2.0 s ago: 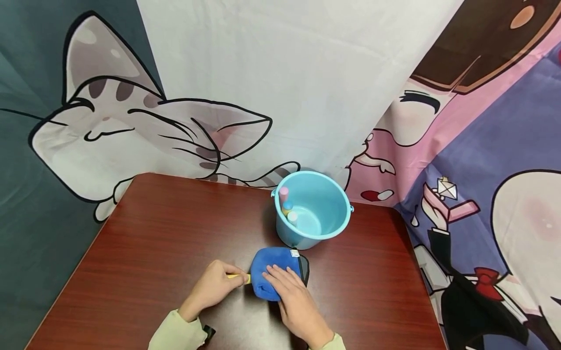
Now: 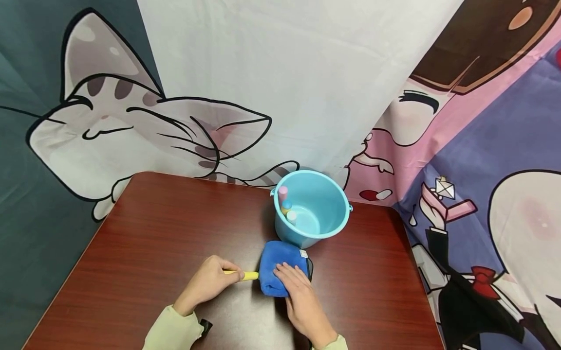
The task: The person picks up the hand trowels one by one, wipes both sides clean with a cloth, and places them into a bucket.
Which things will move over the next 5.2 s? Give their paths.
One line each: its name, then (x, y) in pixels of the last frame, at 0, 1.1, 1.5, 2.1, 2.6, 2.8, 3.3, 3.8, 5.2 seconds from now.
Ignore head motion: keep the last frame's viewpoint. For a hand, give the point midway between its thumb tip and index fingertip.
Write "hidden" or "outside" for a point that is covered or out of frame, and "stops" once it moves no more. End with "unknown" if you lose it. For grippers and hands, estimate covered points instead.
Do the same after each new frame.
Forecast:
green trowel with yellow handle: (255, 276) (253, 267) (254, 270) (246, 270) (251, 270) (254, 269) (250, 266) (254, 269) (258, 239)
blue cloth: (282, 267) (301, 270) (294, 266) (272, 269) (277, 265) (287, 263) (298, 268) (277, 267) (335, 272)
left hand: (242, 278) (237, 273) (244, 273) (248, 272) (244, 274) (242, 273) (238, 271) (248, 274) (234, 250)
right hand: (281, 284) (312, 272) (304, 269) (270, 282) (274, 282) (286, 277) (306, 270) (282, 278) (352, 267)

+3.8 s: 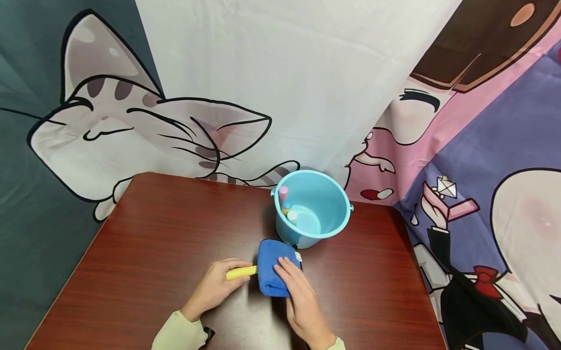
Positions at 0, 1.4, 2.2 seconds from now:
green trowel with yellow handle: (255, 269) (259, 239) (305, 206)
blue cloth: (278, 267) (336, 272) (347, 266)
left hand: (249, 274) (234, 250) (294, 212)
right hand: (282, 278) (353, 267) (366, 269)

